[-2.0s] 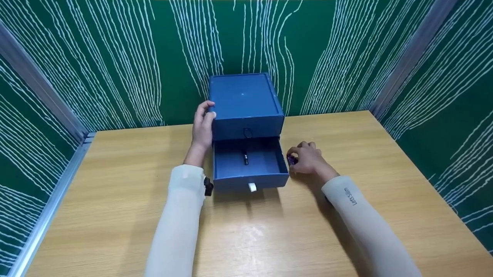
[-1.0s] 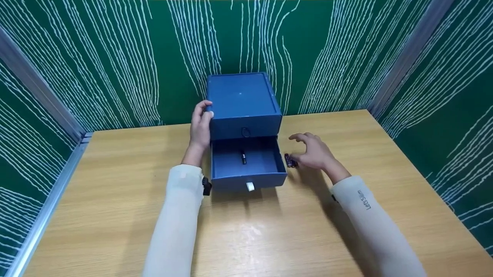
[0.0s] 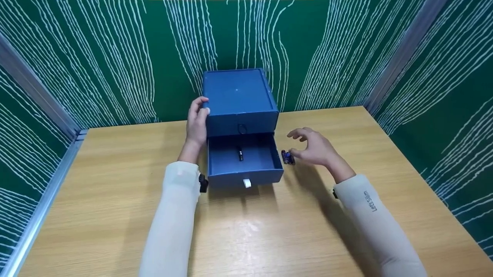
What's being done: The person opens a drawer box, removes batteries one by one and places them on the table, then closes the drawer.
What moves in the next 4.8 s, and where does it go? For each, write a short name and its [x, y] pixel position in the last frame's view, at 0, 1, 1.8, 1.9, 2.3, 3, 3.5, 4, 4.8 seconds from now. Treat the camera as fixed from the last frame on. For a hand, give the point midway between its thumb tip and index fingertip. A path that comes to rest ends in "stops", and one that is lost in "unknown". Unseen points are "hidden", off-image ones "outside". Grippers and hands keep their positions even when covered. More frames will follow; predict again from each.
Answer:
right hand: [299, 142] [293, 140] [270, 137] [268, 138] [263, 140] [252, 148] [249, 151] stops

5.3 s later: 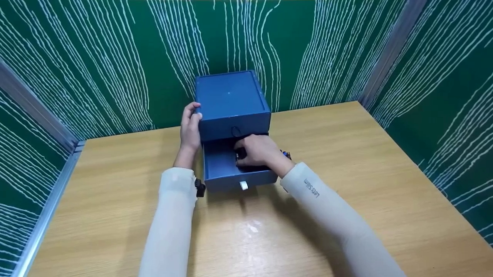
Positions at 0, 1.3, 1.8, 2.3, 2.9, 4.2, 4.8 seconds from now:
black battery: [236, 157] [234, 155] [236, 154] [235, 152] [238, 151] [247, 148] [253, 145]
right hand: [245, 155] [245, 154] [246, 153] [245, 152] [247, 151] [258, 147] [263, 145]

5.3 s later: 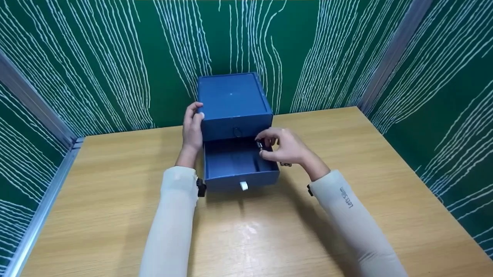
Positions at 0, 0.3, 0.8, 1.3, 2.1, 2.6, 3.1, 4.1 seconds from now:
black battery: [260, 145] [263, 146] [266, 146] [269, 145] [274, 143] [276, 146] [281, 147] [290, 149]
right hand: [269, 145] [272, 145] [275, 145] [279, 144] [285, 143] [286, 146] [291, 147] [299, 149]

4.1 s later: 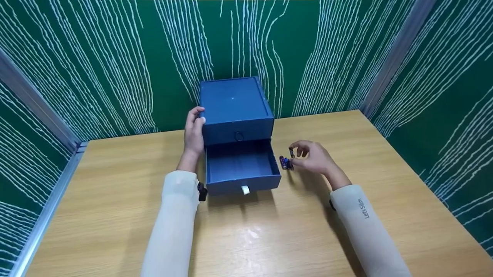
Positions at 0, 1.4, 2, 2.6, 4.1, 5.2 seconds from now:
black battery: [292, 152] [293, 155] [295, 157] [296, 160] [295, 162] [295, 164]

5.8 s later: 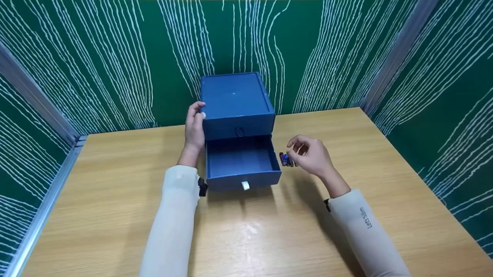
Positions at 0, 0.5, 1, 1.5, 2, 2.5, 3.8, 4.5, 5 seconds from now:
blue drawer with white pull tab: [243, 163] [243, 163] [243, 163] [243, 163] [243, 163] [242, 163] [240, 154] [239, 149] [239, 146]
right hand: [299, 148] [292, 150] [281, 163] [265, 184] [261, 193] [257, 191] [256, 180] [254, 168] [252, 161]

